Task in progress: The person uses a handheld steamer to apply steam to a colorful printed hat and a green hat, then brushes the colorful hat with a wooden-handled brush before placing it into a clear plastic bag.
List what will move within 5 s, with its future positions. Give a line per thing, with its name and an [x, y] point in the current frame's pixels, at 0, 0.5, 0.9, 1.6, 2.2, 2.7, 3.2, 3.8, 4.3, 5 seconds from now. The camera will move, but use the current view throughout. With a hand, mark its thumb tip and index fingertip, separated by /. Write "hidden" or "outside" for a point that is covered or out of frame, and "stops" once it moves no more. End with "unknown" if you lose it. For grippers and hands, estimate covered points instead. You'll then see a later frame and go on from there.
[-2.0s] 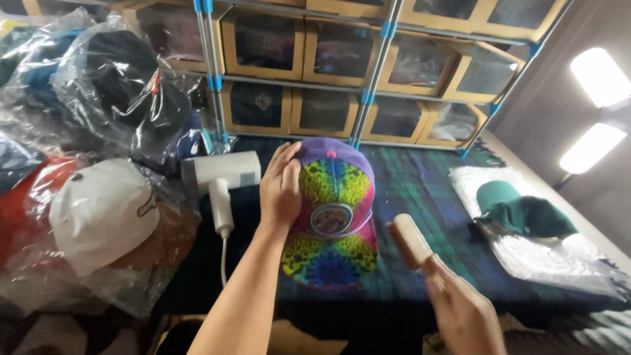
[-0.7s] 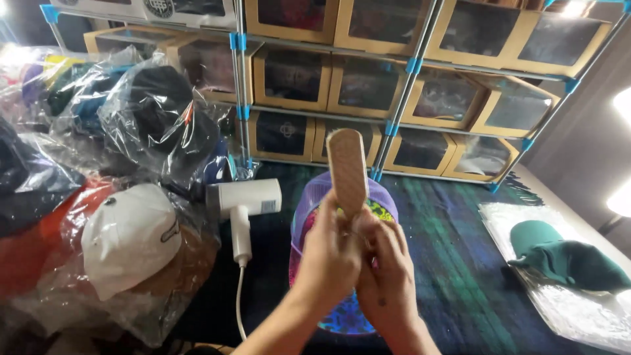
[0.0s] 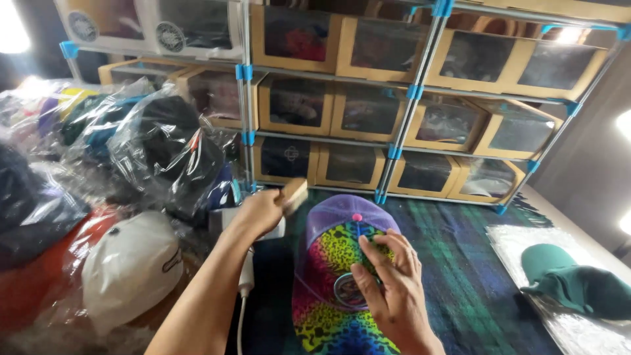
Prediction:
wooden-handled brush: [290, 197] [324, 201] [392, 213] [325, 193] [283, 246] [282, 273] [298, 203] [287, 223] [280, 255] [326, 341]
left hand: [286, 212]/[288, 213] [316, 206]/[303, 211] [376, 201]/[377, 211] [307, 209]/[307, 222] [282, 249]/[287, 243] [276, 286]/[273, 267] [294, 216]/[295, 220] [273, 225]/[274, 226] [279, 279]/[272, 250] outside/[314, 339]
right hand: [358, 270]/[363, 241] [361, 273]/[366, 246] [359, 271]/[364, 246] [360, 274]/[365, 248] [361, 221]/[354, 207] [364, 217]/[360, 203] [389, 220]/[374, 210] [388, 220]/[388, 215] [373, 208]/[362, 204] [373, 209]/[362, 206]

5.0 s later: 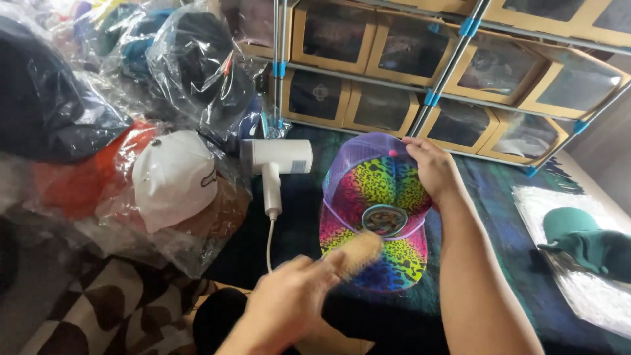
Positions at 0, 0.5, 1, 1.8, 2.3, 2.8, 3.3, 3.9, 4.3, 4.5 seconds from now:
rainbow leopard-print cap: [378, 212] [378, 212] [377, 206] [376, 204] [378, 210] [373, 208] [381, 169] [370, 149] stops
wooden-handled brush: [353, 256] [325, 225] [347, 209] [306, 188] [315, 171] [303, 172] [318, 138] [320, 104] [459, 222] [449, 228]
left hand: [341, 316]/[341, 254] [300, 236]/[319, 210] [312, 214]/[316, 207] [300, 206]/[297, 194] [321, 185]/[322, 197] [325, 186]/[332, 185] [339, 154]/[342, 154] [340, 124]/[335, 129] [464, 235]/[456, 219] [452, 242]/[438, 224]
right hand: [410, 145]/[398, 141] [410, 144]/[399, 141] [401, 147]/[391, 141] [402, 142]/[391, 134] [437, 175]/[402, 178] [427, 201]/[409, 197] [425, 141]/[427, 135] [427, 130]/[411, 138] [603, 212]/[602, 209] outside

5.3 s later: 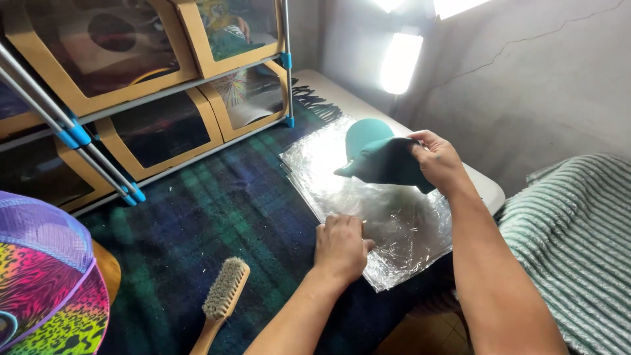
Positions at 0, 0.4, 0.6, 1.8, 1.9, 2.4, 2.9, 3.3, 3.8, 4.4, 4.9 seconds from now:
green cap: [386, 158] [387, 156] [393, 145] [372, 260] stops
clear plastic bag: [385, 222] [385, 222] [381, 207] outside outside outside outside outside outside outside outside
left hand: [368, 241]/[361, 232] [369, 240]/[361, 231] [362, 215]/[359, 219] outside outside outside unknown
right hand: [408, 148]/[399, 140] [411, 145]/[404, 140] [422, 135]/[417, 130] outside/[250, 331] outside/[250, 337] outside/[225, 349] outside/[187, 336] [203, 346]/[204, 320] [171, 344]/[160, 321] [148, 327]/[139, 314] [165, 307]/[164, 301]

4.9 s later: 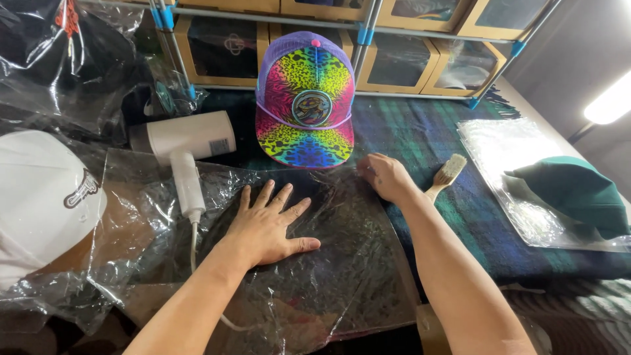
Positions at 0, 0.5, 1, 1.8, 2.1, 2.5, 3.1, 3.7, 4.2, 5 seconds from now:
clear plastic bag: [258, 251] [260, 247] [255, 245] [253, 237] [252, 237] [256, 232] [248, 233] [248, 232] [246, 229] [259, 227]
left hand: [324, 244]/[306, 203] [325, 241]/[303, 199] [323, 235]/[299, 196] [343, 245]/[330, 212] [345, 246]/[328, 210] [345, 248]/[328, 206] [369, 259]/[358, 225] [374, 265]/[356, 225] [373, 265]/[356, 225] [374, 265]/[360, 220]
right hand: [359, 170]/[359, 167] [352, 167]/[365, 170] [374, 162]/[373, 166] [369, 179]/[374, 185] [392, 169]/[394, 185] [396, 199]/[399, 208] [384, 226]/[392, 226] [421, 215]/[418, 217] [405, 246]/[407, 247] [430, 216]/[428, 203]

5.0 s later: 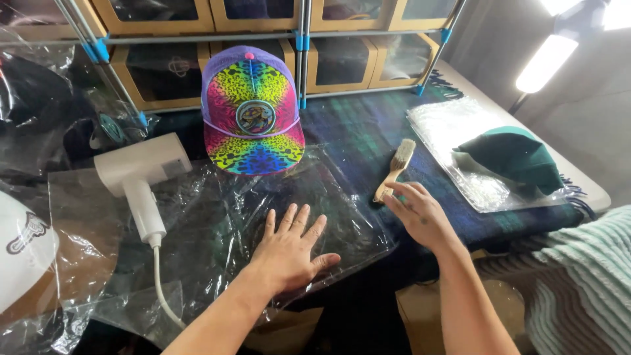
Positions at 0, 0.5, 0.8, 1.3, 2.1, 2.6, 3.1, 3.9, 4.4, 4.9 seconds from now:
rainbow leopard-print cap: [252, 111] [252, 111] [252, 118] [269, 92] [292, 230] [303, 246] [302, 257] [417, 191] [440, 191] [440, 179]
clear plastic bag: [219, 242] [231, 239] [226, 240] [228, 242] [228, 242] [228, 242] [228, 242] [223, 246] [249, 237] [252, 239]
left hand: [339, 259]/[323, 218] [333, 237]/[320, 209] [328, 234]/[318, 213] [200, 193]/[198, 187] [239, 224]/[244, 189] [228, 212]/[236, 203] [245, 213]/[242, 196] [285, 231]/[293, 210] [334, 213]/[357, 195] [340, 206]/[346, 210]
right hand: [386, 204]/[385, 192] [371, 160]/[379, 159] [300, 153]/[303, 152] [330, 160]/[329, 146] [330, 202]/[307, 165] [345, 185]/[335, 182] [306, 207]/[284, 204] [453, 167]/[437, 155] [471, 168]/[454, 159] [472, 162]/[455, 152]

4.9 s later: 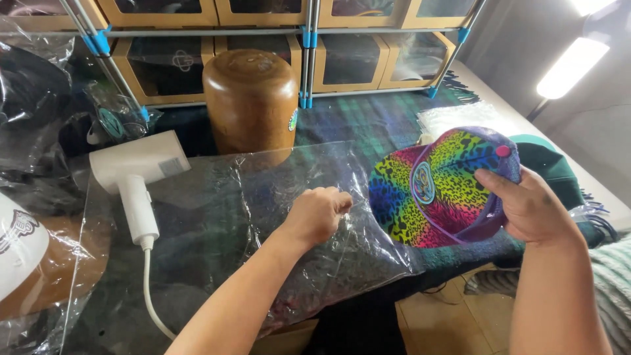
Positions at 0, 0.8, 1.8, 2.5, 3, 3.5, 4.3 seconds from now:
rainbow leopard-print cap: [444, 187] [379, 228] [277, 228] [267, 220] [258, 220] stops
clear plastic bag: [242, 242] [253, 259] [267, 230] [261, 229] [287, 222] [320, 229] [344, 209]
left hand: [337, 209]/[344, 214] [369, 211]/[376, 211] [422, 269]/[431, 245] [309, 299]/[309, 299] [326, 289]/[332, 272] [344, 163]/[334, 162] [330, 139]/[326, 143]
right hand: [479, 172]/[462, 159] [400, 197]/[391, 195] [306, 209]/[292, 218] [286, 224]/[274, 231] [365, 223]/[362, 232] unknown

